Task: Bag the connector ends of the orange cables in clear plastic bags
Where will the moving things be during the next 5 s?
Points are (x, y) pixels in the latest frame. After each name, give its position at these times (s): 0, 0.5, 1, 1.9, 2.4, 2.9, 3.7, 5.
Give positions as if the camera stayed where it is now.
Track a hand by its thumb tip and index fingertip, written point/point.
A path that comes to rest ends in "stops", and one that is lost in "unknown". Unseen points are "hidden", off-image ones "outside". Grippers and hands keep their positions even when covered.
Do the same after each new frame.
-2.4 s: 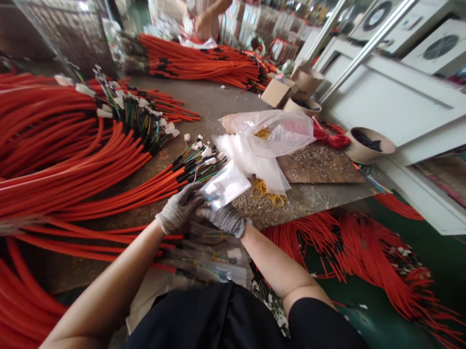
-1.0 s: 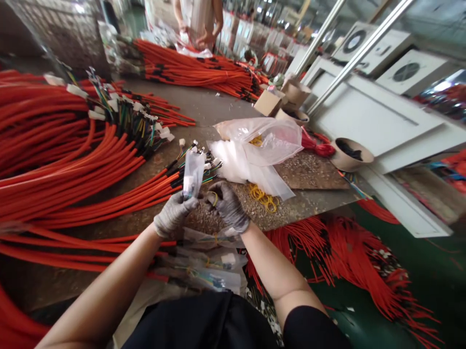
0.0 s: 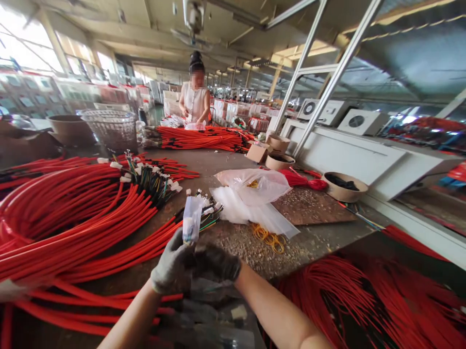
orange cable with white connector: hidden hidden hidden (146, 264) (153, 280) (132, 287) (146, 288) (137, 286)
small clear plastic bag: (192, 219) (208, 257) (247, 318) (229, 286) stops
small clear plastic bag: hidden hidden hidden (225, 227) (219, 240) (223, 237) (210, 228) (199, 217)
left hand: (192, 242)/(191, 239) (190, 251)/(193, 262) (212, 308)/(220, 301) (207, 232)/(200, 229) (215, 245)/(211, 238) (204, 246)/(202, 239) (209, 249)/(205, 248) (199, 237)/(191, 231)

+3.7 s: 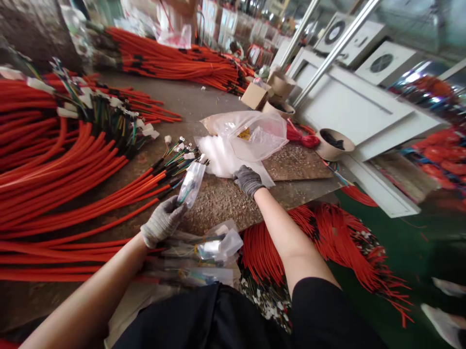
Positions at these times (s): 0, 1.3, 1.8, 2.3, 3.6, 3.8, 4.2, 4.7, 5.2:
orange cable with white connector: (120, 243) (107, 244) (106, 257) (130, 244) hidden hidden hidden hidden hidden
orange cable with white connector: hidden hidden hidden (126, 201) (90, 250) (98, 248) (117, 243) (121, 242) (89, 247)
small clear plastic bag: (191, 184) (178, 171) (227, 253) (213, 235) stops
small clear plastic bag: hidden hidden hidden hidden (205, 194) (207, 185) (201, 187) (196, 183) (170, 170)
yellow rubber band: hidden (157, 208) (172, 221) (187, 235) stops
yellow rubber band: hidden hidden hidden hidden hidden hidden hidden (241, 185) (187, 194)
left hand: (191, 206)/(187, 204) (178, 194)/(169, 187) (196, 241)/(192, 241) (180, 184)/(177, 177) (185, 205)/(186, 193) (178, 198)/(179, 186) (194, 207)/(193, 208) (194, 204)/(192, 206) (188, 196)/(185, 198)

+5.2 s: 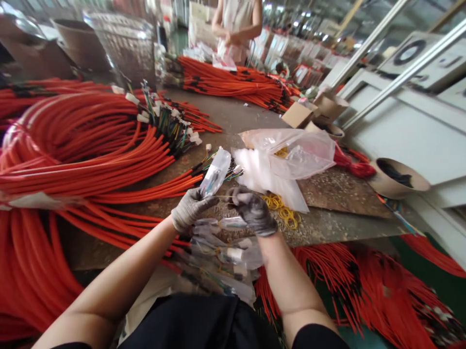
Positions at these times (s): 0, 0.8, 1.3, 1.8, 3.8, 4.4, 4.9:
orange cable with white connector: (149, 220) (134, 220) (141, 217) (151, 224) (153, 227) hidden hidden
orange cable with white connector: hidden hidden hidden hidden (170, 203) (175, 214) (172, 209)
small clear plastic bag: (216, 173) (207, 169) (207, 173) (243, 240) (237, 229) stops
small clear plastic bag: hidden hidden hidden hidden (255, 186) (236, 181) (235, 170)
yellow rubber band: (224, 197) (217, 185) (205, 198) hidden (226, 233) stops
yellow rubber band: hidden hidden hidden hidden hidden (262, 202) (242, 193)
left hand: (224, 198)/(218, 200) (208, 188)/(204, 190) (205, 196)/(209, 210) (218, 220)/(220, 217) (236, 192)/(234, 183) (240, 199)/(232, 203) (243, 194)/(232, 197)
right hand: (232, 197)/(229, 206) (224, 181)/(213, 196) (228, 195)/(216, 204) (280, 191)/(287, 194) unknown

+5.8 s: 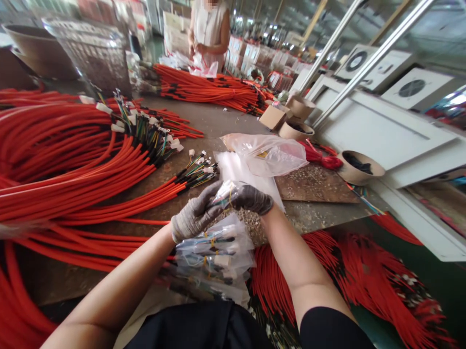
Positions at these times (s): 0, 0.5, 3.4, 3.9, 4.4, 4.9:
orange cable with white connector: (146, 222) (137, 223) (143, 247) hidden hidden hidden
orange cable with white connector: hidden hidden (157, 228) (155, 227) (144, 225) (157, 227)
small clear plastic bag: (227, 192) (205, 167) (236, 252) hidden hidden hidden
small clear plastic bag: hidden hidden (246, 185) (240, 204) (232, 201) (255, 192)
yellow rubber band: (231, 198) (212, 187) hidden hidden hidden hidden
left hand: (224, 211)/(224, 186) (201, 178)/(199, 182) (228, 200)/(223, 198) (229, 191)/(231, 193) (225, 219)/(222, 205) (231, 209)/(232, 194)
right hand: (222, 202)/(217, 198) (223, 183)/(214, 180) (257, 190)/(259, 191) (238, 203)/(240, 201) (243, 188)/(236, 182) (272, 177)/(265, 174)

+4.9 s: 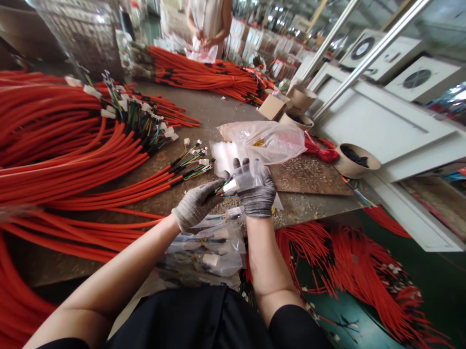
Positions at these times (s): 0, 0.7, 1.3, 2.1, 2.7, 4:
small clear plastic bag: (246, 180) (256, 177) (238, 188) (237, 193) (235, 200) (228, 194)
left hand: (222, 197)/(224, 183) (224, 205)/(225, 194) (222, 191)/(219, 189) (216, 191)/(221, 188) (223, 200)/(221, 192) (218, 199)/(216, 192)
right hand: (263, 166)/(257, 163) (270, 169)/(268, 158) (246, 182)/(245, 166) (238, 190)/(235, 187) (240, 183)/(245, 184) (244, 181)/(237, 177)

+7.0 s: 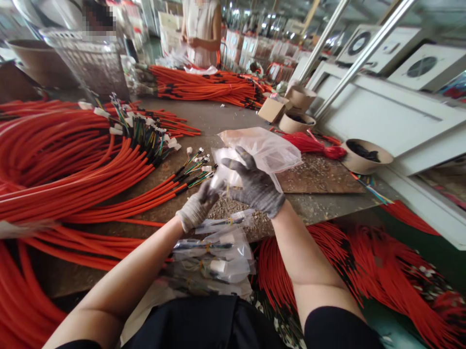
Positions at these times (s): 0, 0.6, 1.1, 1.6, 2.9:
orange cable with white connector: hidden (136, 221) (150, 223) (155, 224) (163, 248)
small clear plastic bag: (226, 173) (204, 165) (224, 177) (238, 218) (225, 260)
yellow rubber band: (224, 191) (215, 184) (219, 199) (211, 199) (207, 259)
right hand: (226, 191)/(227, 169) (253, 166)/(224, 168) (272, 167)/(243, 167) (208, 214)/(201, 193) (238, 172)/(240, 176)

